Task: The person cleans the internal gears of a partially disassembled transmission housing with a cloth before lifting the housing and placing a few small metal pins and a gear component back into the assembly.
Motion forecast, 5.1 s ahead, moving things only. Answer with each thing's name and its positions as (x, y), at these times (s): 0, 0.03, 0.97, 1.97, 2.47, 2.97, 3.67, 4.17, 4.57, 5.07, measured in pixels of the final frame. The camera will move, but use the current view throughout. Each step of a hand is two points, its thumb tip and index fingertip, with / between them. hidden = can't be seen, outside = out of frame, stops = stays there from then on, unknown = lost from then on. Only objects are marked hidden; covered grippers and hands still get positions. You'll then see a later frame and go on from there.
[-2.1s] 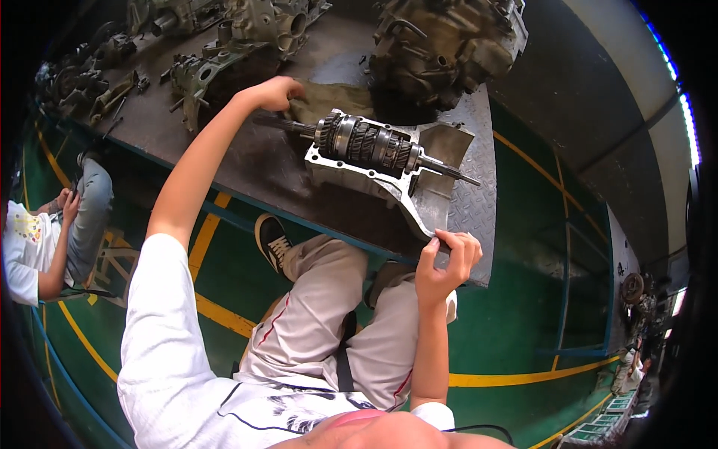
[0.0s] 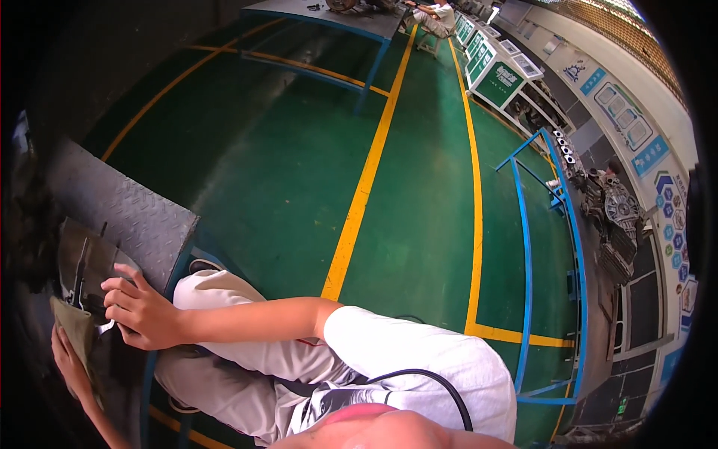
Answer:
olive green cloth: (76, 337) (75, 336) hidden (74, 351) (61, 338) hidden hidden (56, 347) (72, 340) (55, 335)
steel transmission gear shaft: (80, 281) (80, 281) (80, 281) (80, 281) (80, 281) (83, 331) (87, 326) (84, 335) (82, 307) (86, 315)
right hand: (122, 329)/(113, 321) (123, 329)/(113, 321) (142, 361)/(127, 357) (145, 393)/(132, 397) (67, 260)/(65, 256) (78, 249)/(90, 254) (86, 259)/(90, 259) (82, 267)/(89, 267) (78, 267)/(90, 272) (81, 256)/(94, 259)

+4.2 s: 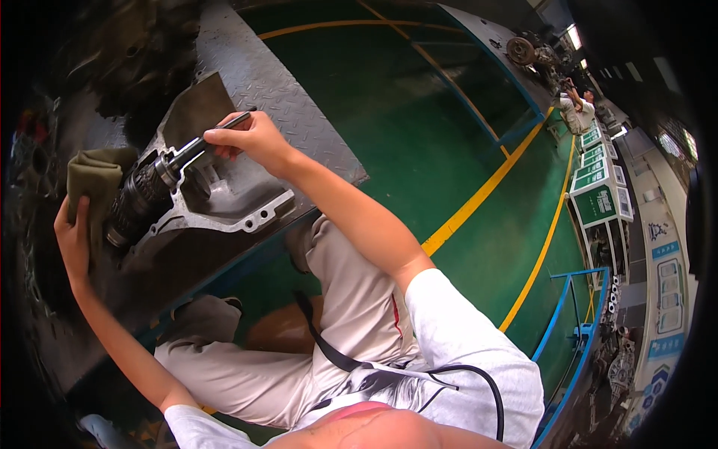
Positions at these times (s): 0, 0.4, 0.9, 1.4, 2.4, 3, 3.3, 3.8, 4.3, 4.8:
olive green cloth: (96, 191) (128, 199) (115, 179) (49, 234) (104, 321) (98, 339) stops
steel transmission gear shaft: (142, 199) (165, 168) (143, 192) (126, 211) (128, 211) (133, 205) (135, 201) (131, 206) stops
left hand: (82, 197)/(84, 189) (117, 206)/(108, 182) (108, 177)/(109, 176) (25, 264)/(34, 246) (91, 312)/(80, 310) (101, 249)/(94, 253) (101, 248)/(96, 251) (109, 249)/(87, 200) (121, 247)/(109, 191) (125, 244)/(112, 189)
right hand: (210, 136)/(214, 141) (204, 132)/(214, 147) (218, 125)/(229, 137) (218, 124)/(225, 138) (223, 121)/(231, 134) (240, 110)/(247, 125) (233, 115)/(240, 126) stops

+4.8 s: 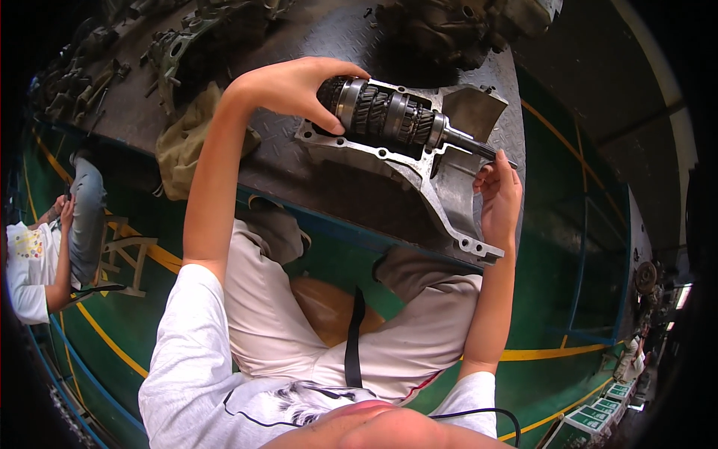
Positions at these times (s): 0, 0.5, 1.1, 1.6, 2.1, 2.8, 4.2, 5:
left hand: (331, 126)/(365, 78) (337, 128)/(358, 80) (354, 125)/(382, 83) (356, 124)/(385, 78) (355, 129)/(390, 81) (356, 128)/(391, 79) (402, 133)/(430, 93) (381, 127)/(416, 77)
right hand: (502, 154)/(493, 164) (501, 153)/(493, 160) (503, 154)/(494, 161) (502, 153)/(493, 161) (501, 153)/(491, 155) (491, 152)/(483, 154) (486, 151)/(477, 144) (487, 152)/(477, 143)

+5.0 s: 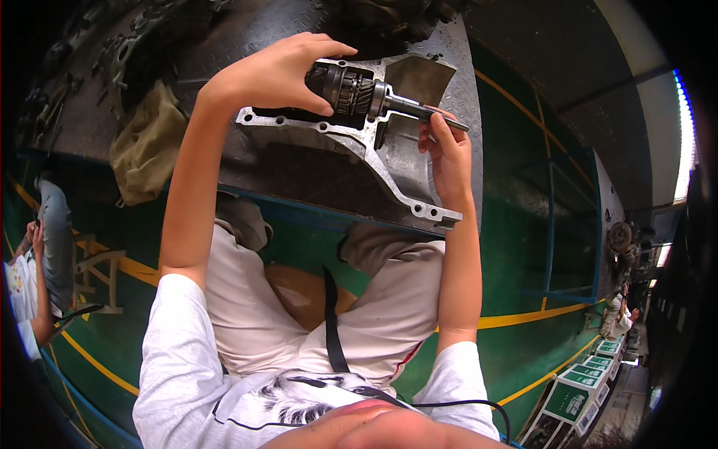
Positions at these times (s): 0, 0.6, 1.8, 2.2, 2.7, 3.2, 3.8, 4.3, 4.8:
left hand: (323, 103)/(356, 49) (324, 112)/(359, 61) (267, 107)/(296, 50) (266, 111)/(298, 53) (272, 109)/(307, 54) (269, 102)/(304, 48) (221, 97)/(241, 69) (226, 85)/(220, 73) (227, 88)/(224, 80)
right hand: (436, 117)/(426, 110) (432, 118)/(425, 109) (438, 112)/(429, 117) (440, 113)/(431, 121) (440, 113)/(432, 117) (440, 114)/(433, 118) (442, 117)/(433, 116) (446, 115)/(434, 124) (467, 124)/(450, 133)

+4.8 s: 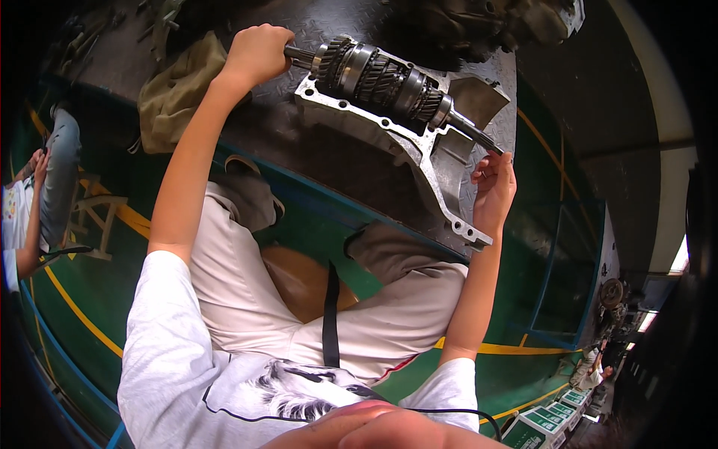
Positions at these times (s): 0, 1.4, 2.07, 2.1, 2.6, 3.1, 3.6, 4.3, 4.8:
right hand: (509, 155)/(491, 158) (505, 154)/(494, 159) (496, 147)/(487, 153) (497, 147)/(487, 154) (496, 146)/(487, 151) (490, 133)/(478, 139) (487, 138)/(482, 137) (498, 137)/(488, 149) (495, 134)/(486, 143)

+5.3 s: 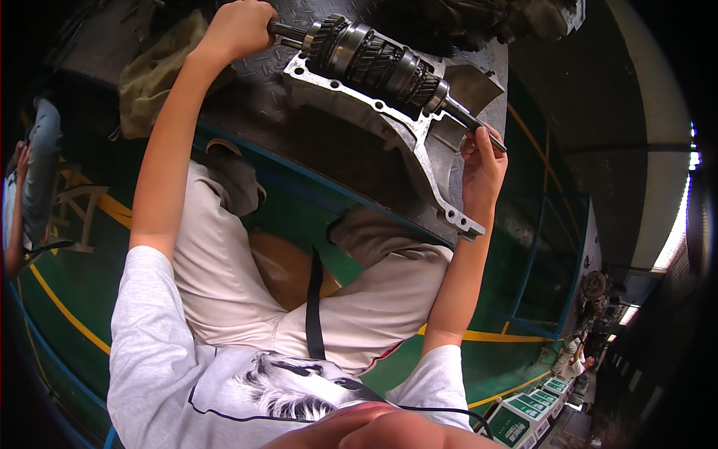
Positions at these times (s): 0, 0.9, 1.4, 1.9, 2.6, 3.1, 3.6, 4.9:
left hand: (264, 35)/(266, 22) (268, 34)/(265, 24) (271, 32)/(272, 17) (262, 34)/(265, 19) (275, 32)/(274, 22) (271, 29)/(272, 18) (274, 21)/(267, 18) (272, 28)/(265, 27)

